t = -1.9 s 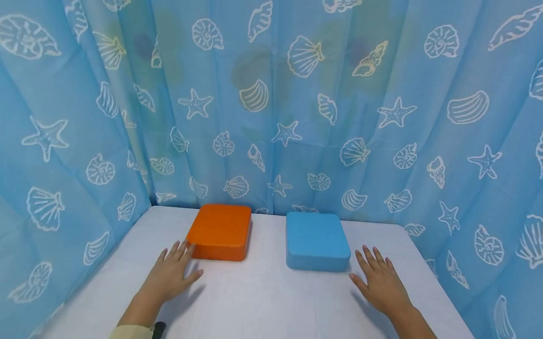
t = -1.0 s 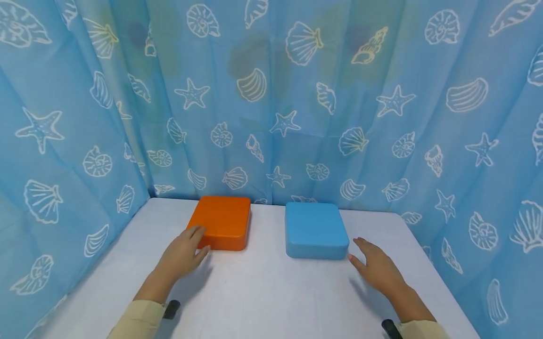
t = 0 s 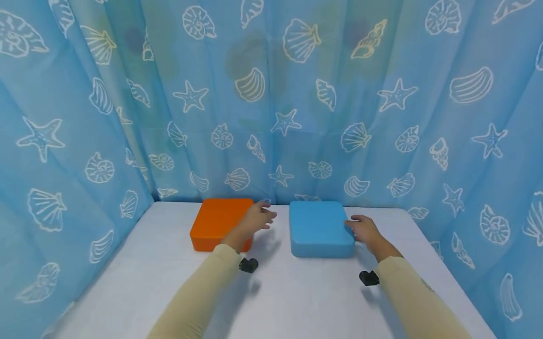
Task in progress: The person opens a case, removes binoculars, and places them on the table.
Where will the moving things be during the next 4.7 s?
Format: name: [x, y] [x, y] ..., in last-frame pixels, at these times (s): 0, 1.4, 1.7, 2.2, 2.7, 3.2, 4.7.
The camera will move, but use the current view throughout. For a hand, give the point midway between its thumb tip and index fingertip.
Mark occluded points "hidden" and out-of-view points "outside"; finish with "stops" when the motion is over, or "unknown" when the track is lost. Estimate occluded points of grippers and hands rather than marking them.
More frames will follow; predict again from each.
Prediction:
left hand: [278, 209] [293, 212] [291, 211] [292, 211] [289, 213] [290, 214] [288, 218]
right hand: [352, 218] [353, 216] [352, 216] [350, 218] [347, 221] [346, 222] [341, 221]

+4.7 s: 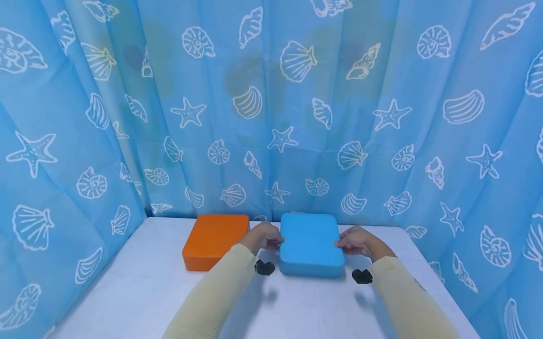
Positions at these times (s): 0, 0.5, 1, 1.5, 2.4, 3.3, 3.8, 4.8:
blue square lid: [311, 239] [310, 243] [311, 242] [312, 235] [313, 240] [313, 279] [315, 301] [316, 321]
left hand: [285, 235] [284, 234] [282, 232] [286, 231] [286, 229] [284, 264] [284, 284] [284, 306]
right hand: [338, 238] [339, 241] [338, 242] [331, 232] [340, 231] [343, 268] [346, 287] [348, 311]

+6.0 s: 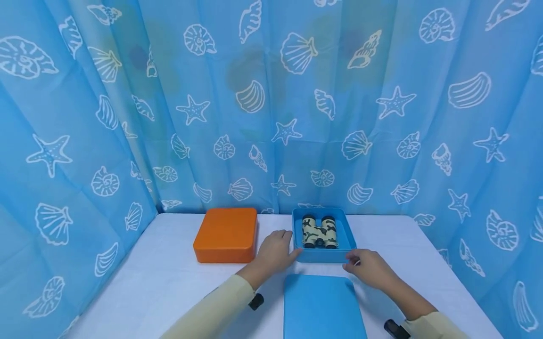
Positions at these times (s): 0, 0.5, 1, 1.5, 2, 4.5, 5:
camouflage binoculars: [320, 232] [320, 232] [316, 232] [312, 232] [311, 232] [380, 239] [380, 239]
left hand: [299, 238] [304, 228] [304, 228] [299, 229] unknown
right hand: [346, 259] [329, 233] [321, 231] [314, 230] [316, 227] [351, 226] [308, 223]

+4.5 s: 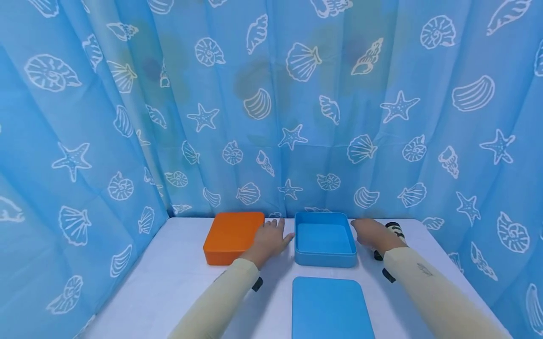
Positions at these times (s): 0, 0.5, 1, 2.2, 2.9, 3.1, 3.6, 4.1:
left hand: [291, 225] [242, 229] [223, 233] [219, 225] [219, 230] stops
right hand: [358, 229] [314, 226] [286, 231] [268, 227] [266, 229] [265, 231] stops

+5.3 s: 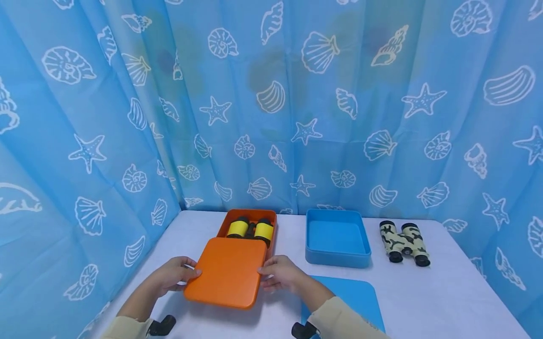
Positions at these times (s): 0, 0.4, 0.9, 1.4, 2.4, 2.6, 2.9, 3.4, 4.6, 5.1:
orange square lid: [227, 271] [222, 291] [223, 300] stops
left hand: [207, 266] [203, 283] [201, 294] [203, 296] [212, 273] [223, 256] [230, 240] [234, 235] [233, 231] unknown
right hand: [264, 265] [260, 282] [261, 294] [262, 295] [269, 279] [267, 268] [266, 251] [266, 243] [256, 234] [254, 232]

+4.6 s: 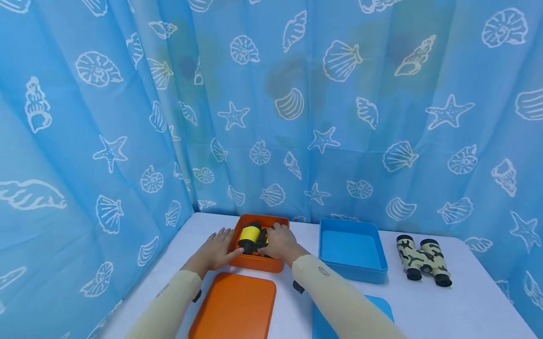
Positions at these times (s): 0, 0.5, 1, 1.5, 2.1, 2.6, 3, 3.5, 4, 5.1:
yellow and black binoculars: [260, 238] [259, 238] [256, 237] [258, 238] [257, 234] [267, 232] [285, 234] [310, 238] [338, 246] [390, 281]
right hand: [268, 240] [266, 238] [261, 235] [264, 236] [263, 229] [273, 227] [292, 230] [315, 235] [344, 243] [393, 279]

